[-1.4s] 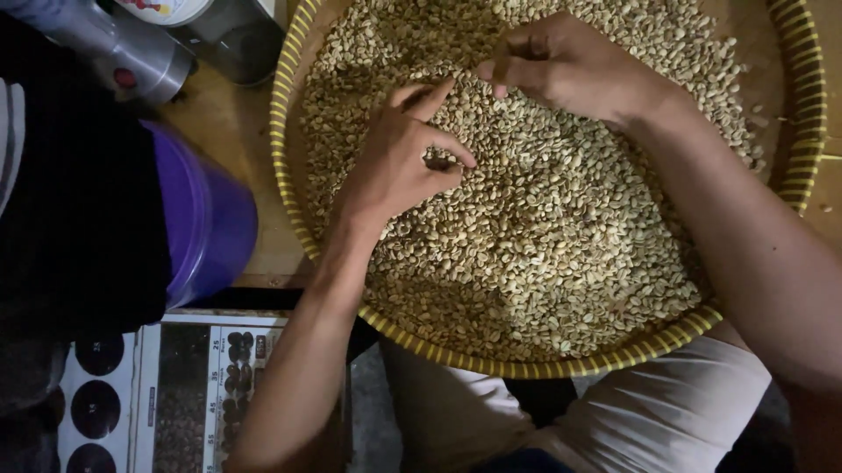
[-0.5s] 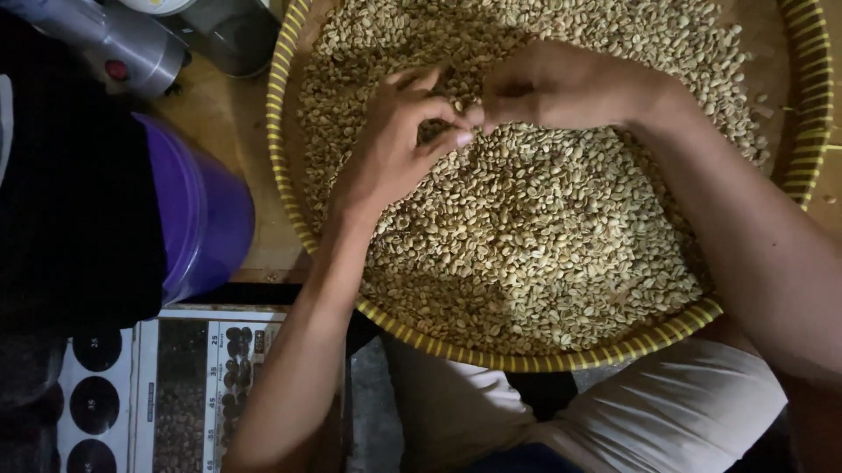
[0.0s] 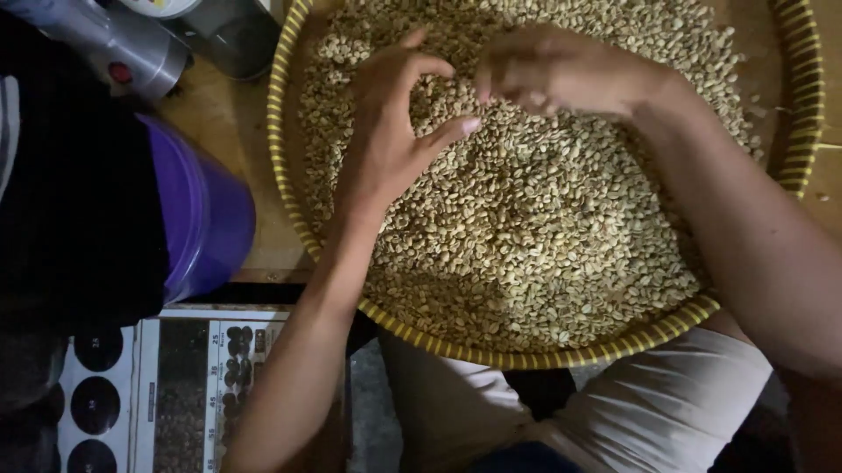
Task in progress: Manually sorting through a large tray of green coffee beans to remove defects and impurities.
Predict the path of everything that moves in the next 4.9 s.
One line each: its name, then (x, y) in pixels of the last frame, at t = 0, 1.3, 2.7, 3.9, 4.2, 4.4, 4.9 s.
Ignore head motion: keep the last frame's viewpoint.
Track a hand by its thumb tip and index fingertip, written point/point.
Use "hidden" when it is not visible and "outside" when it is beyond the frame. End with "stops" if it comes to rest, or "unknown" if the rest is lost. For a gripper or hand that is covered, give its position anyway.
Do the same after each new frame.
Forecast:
pile of green coffee beans: (524, 168) (498, 160) (495, 146) (490, 142) (490, 142) (490, 142) (494, 130)
left hand: (480, 124)/(448, 75) (450, 66)/(474, 24) (406, 94)/(406, 63) (403, 127)/(402, 95) (405, 128)/(402, 101) (406, 124)/(401, 101) (458, 141)/(462, 99)
right hand: (502, 85)/(481, 100) outside (520, 18)/(552, 47) (465, 147)/(451, 135) (466, 148)/(453, 141) (473, 141)/(455, 138) outside/(525, 29)

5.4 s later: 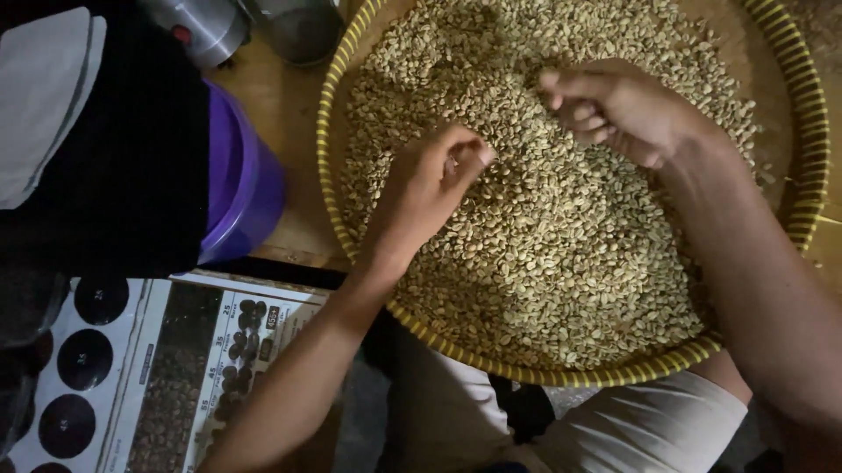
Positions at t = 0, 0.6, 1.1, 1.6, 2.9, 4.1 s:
left hand: (486, 154)/(478, 153) (484, 162)/(476, 219) (473, 141)/(494, 114) (487, 174)/(468, 132) (488, 175)/(485, 149) (488, 177)/(497, 156)
right hand: (548, 81)/(568, 112) (542, 128)/(536, 138) (548, 124)/(522, 119) (549, 153)/(533, 144) (545, 173)/(511, 154) (573, 151)/(536, 142)

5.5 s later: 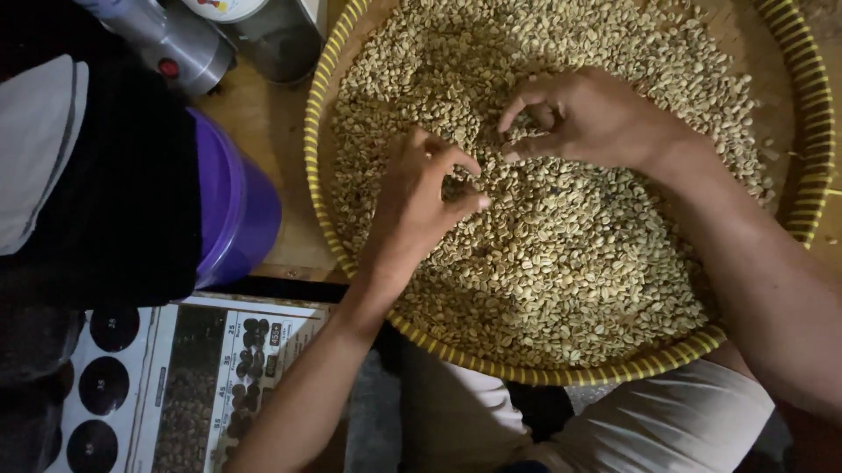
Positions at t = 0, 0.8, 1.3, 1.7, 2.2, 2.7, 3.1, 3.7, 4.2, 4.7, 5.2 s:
pile of green coffee beans: (542, 175) (542, 175) (542, 175) (542, 175) (542, 175) (542, 175) (542, 175) (542, 175) (542, 175) (542, 175) (529, 160)
left hand: (487, 200)/(471, 175) (445, 174)/(459, 161) (453, 168)/(453, 162) (451, 174)/(451, 169) (486, 208)/(469, 188) (460, 193)/(461, 185) (459, 174)/(457, 171) (464, 175)/(467, 162) (460, 172)/(468, 164) (457, 162)/(463, 147) (470, 167)/(481, 134)
right hand: (516, 157)/(504, 134) (528, 104)/(508, 102) (531, 159)/(515, 148) (537, 154)/(521, 151) (613, 156)/(601, 149) (587, 173)/(583, 170) (600, 151)/(593, 170) (541, 179)/(540, 175) (524, 173)/(511, 151) (527, 154)/(502, 149) (536, 95)/(517, 90)

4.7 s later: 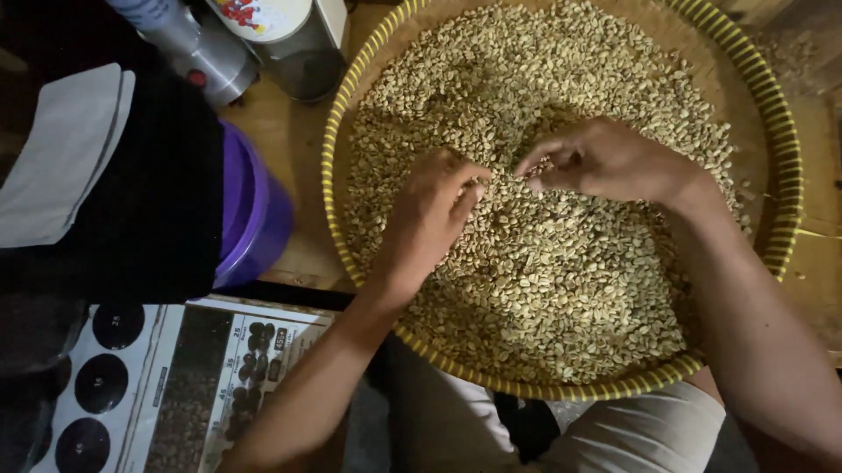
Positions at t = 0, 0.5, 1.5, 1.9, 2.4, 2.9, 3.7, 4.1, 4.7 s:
pile of green coffee beans: (539, 197) (538, 190) (535, 189) (539, 195) (545, 197) (557, 219) (543, 227) stops
left hand: (475, 188)/(483, 175) (487, 192)/(500, 164) (460, 164)/(465, 137) (447, 168)/(457, 146) (434, 129)/(454, 113) (511, 167)/(554, 182) (525, 222)/(536, 211) (523, 230)/(530, 218) (521, 219)/(521, 208)
right hand: (540, 185)/(517, 178) (550, 133)/(534, 128) (539, 134)/(550, 127) (563, 112)/(573, 109) (579, 90)/(584, 94) (624, 75)/(619, 70) (583, 102)/(566, 110) (570, 110)/(564, 115) (571, 215)/(553, 205)

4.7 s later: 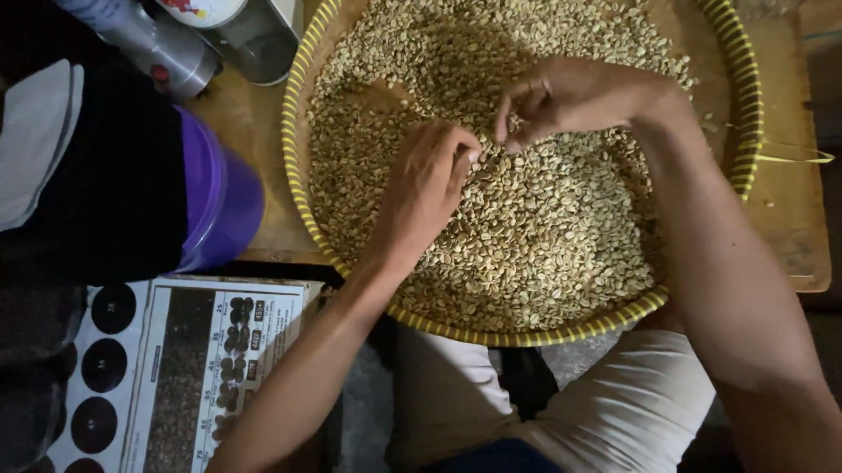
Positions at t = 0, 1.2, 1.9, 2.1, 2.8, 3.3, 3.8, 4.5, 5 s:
left hand: (473, 159)/(469, 146) (516, 209)/(493, 149) (457, 144)/(461, 124) (466, 145)/(465, 135) (450, 219)/(452, 213) (454, 215)/(452, 210) (444, 182)/(444, 174) (488, 238)/(470, 195) (429, 176)/(431, 155)
right hand: (519, 148)/(502, 141) (516, 110)/(515, 132) (518, 87)/(523, 126) (503, 81)/(531, 116) (495, 143)/(503, 149) (488, 146)/(503, 151) (481, 168)/(470, 172) (486, 104)/(510, 130) (485, 130)/(456, 132)

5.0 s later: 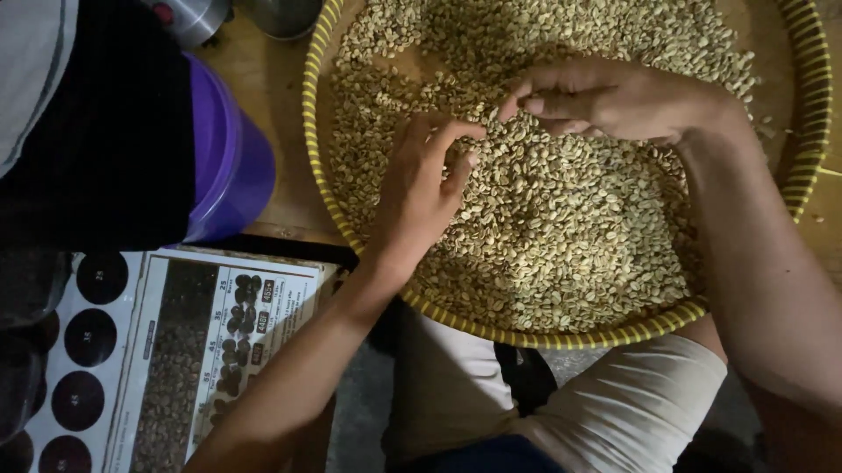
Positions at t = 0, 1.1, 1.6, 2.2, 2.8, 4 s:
left hand: (467, 156)/(476, 133) (496, 190)/(495, 177) (491, 160)/(481, 148) (455, 164)/(500, 134) (491, 177)/(481, 155) (427, 153)/(452, 120)
right hand: (542, 111)/(503, 109) (537, 130)/(521, 130) (522, 151)/(504, 160) (539, 84)/(573, 119) (562, 82)/(514, 82) (537, 150)/(524, 144)

